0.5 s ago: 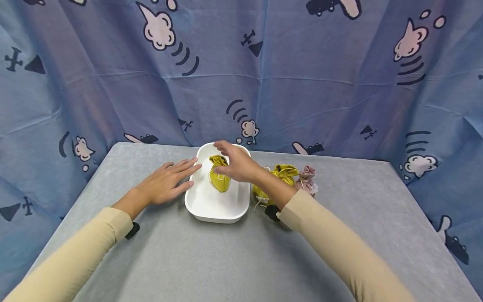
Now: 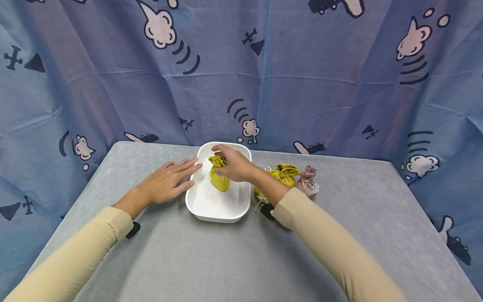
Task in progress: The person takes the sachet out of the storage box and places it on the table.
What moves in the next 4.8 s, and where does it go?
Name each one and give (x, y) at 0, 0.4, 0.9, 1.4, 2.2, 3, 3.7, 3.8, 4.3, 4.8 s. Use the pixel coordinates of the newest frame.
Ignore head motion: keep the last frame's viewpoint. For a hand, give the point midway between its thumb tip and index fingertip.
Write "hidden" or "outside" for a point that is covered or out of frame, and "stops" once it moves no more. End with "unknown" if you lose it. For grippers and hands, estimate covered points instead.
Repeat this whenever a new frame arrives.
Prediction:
yellow drawstring sachet: (220, 176) (218, 177) (219, 180) (222, 182) (237, 161) (268, 153) (265, 153) (264, 154) (266, 155) (262, 162)
right hand: (222, 161) (222, 166) (225, 168) (229, 167) (244, 145) (278, 136) (276, 136) (275, 137) (276, 139) (270, 150)

